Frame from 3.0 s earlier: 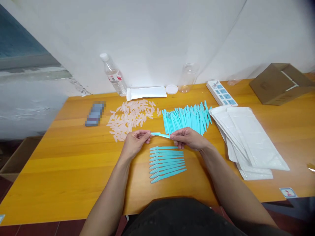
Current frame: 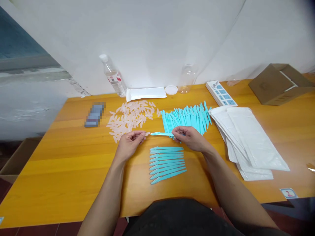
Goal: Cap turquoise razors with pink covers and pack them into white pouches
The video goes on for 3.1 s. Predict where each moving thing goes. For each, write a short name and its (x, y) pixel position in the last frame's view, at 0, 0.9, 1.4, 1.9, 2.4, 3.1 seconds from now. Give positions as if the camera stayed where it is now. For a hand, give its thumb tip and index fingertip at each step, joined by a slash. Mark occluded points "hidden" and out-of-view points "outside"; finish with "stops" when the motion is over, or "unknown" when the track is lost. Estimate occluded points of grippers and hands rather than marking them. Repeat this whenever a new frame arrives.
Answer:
turquoise razor: (165, 134) (164, 135) (166, 142) (165, 141) (165, 145) (165, 149)
pink razor cover: (147, 134) (152, 135) (157, 141) (156, 141) (154, 145) (152, 149)
left hand: (147, 134)/(147, 134) (150, 134)/(150, 134) (156, 142)/(156, 140) (155, 141)/(156, 139) (155, 146)/(155, 145) (156, 152)/(158, 149)
right hand: (172, 134)/(173, 137) (172, 134)/(174, 137) (169, 141)/(170, 144) (167, 141)/(171, 148) (174, 145)/(175, 148) (174, 147)/(172, 149)

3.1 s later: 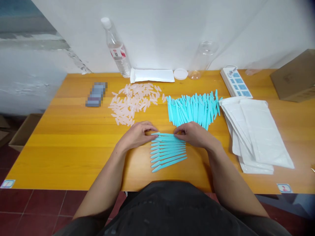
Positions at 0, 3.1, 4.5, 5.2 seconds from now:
white pouch: (265, 133) hidden (196, 132) (182, 136)
left hand: (158, 137)/(160, 135) (152, 123)/(152, 117) (156, 132)/(157, 131) (157, 137)/(160, 131)

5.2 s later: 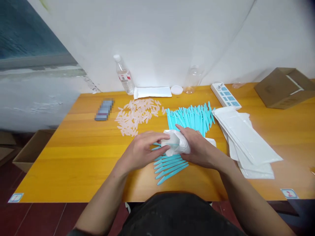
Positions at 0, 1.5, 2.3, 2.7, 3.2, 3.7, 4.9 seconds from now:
turquoise razor: (169, 149) (169, 149) (169, 149) (169, 149) (137, 138) hidden hidden
left hand: (159, 143)/(161, 139) (154, 149)/(156, 147) (126, 143)/(126, 141) (157, 146)/(159, 142) (121, 141)/(121, 138) (155, 154)/(156, 150) (153, 156)/(154, 154)

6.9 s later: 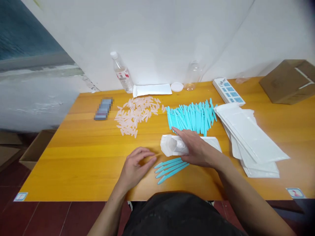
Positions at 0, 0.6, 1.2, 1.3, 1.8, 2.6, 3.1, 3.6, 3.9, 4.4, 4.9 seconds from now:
turquoise razor: (170, 162) (142, 150) hidden hidden hidden hidden hidden hidden hidden hidden hidden
turquoise razor: (171, 166) (171, 166) (172, 163) (170, 160) (154, 134) hidden hidden hidden hidden hidden hidden
turquoise razor: (172, 169) (172, 169) (172, 169) (172, 169) (172, 169) (175, 169) (140, 143) hidden hidden hidden hidden
white pouch: (182, 146) (181, 144) (182, 144) (181, 144) (194, 135) (184, 142) (182, 142) (187, 135) (165, 94) (153, 86) (156, 86)
left hand: (158, 159)/(160, 156) (125, 157)/(124, 156) (158, 168)/(159, 166) (157, 164)/(160, 162) (119, 140)/(118, 139) (162, 173)/(164, 170) (123, 156)/(124, 153) (184, 139)/(173, 117) (146, 88)/(136, 78) (131, 97)/(128, 94) (161, 182)/(163, 176)
right hand: (184, 154)/(172, 129) (184, 153)/(172, 129) (185, 153)/(172, 129) (185, 152)/(173, 127) (192, 147)/(199, 113) (187, 152)/(183, 119) (186, 153)/(178, 121) unknown

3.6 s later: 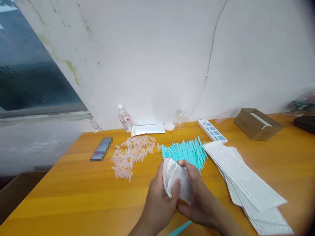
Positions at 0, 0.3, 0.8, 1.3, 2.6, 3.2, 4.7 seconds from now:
turquoise razor: (180, 229) (180, 229) (180, 229) (172, 232) (169, 222) stops
white pouch: (177, 180) (157, 141) (149, 129) (151, 129) stops
turquoise razor: hidden hidden hidden hidden (189, 166) (162, 188) (163, 185)
left hand: (176, 185)/(165, 161) (142, 137)/(135, 128) (130, 141)/(127, 137) outside (145, 192)/(148, 190) (134, 178)/(133, 178) (148, 187)/(151, 185)

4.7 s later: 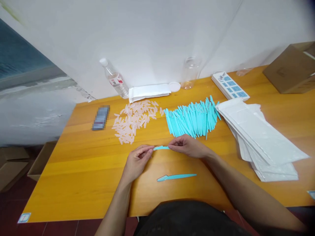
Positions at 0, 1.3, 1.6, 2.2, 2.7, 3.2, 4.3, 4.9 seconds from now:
turquoise razor: (167, 147) (175, 172) stops
turquoise razor: hidden (212, 126) (212, 126) (174, 132) (169, 148) (169, 148) (169, 163) (175, 167)
pink razor cover: (155, 149) (160, 172) stops
pink razor cover: hidden hidden hidden hidden hidden (152, 144) (159, 164) (160, 168)
left hand: (153, 150)/(155, 148) (144, 157)/(143, 145) (137, 153)/(137, 144) (129, 144)/(129, 142) (140, 144)/(141, 141) (150, 146)/(148, 147) (158, 164)/(159, 165) (160, 169)/(164, 159)
right hand: (169, 147)/(169, 152) (211, 122)/(211, 125) (211, 122)/(209, 122) (175, 134)/(174, 138) (168, 148)/(167, 152) (168, 147)/(167, 152) (170, 162)/(172, 167) (199, 121)/(203, 124)

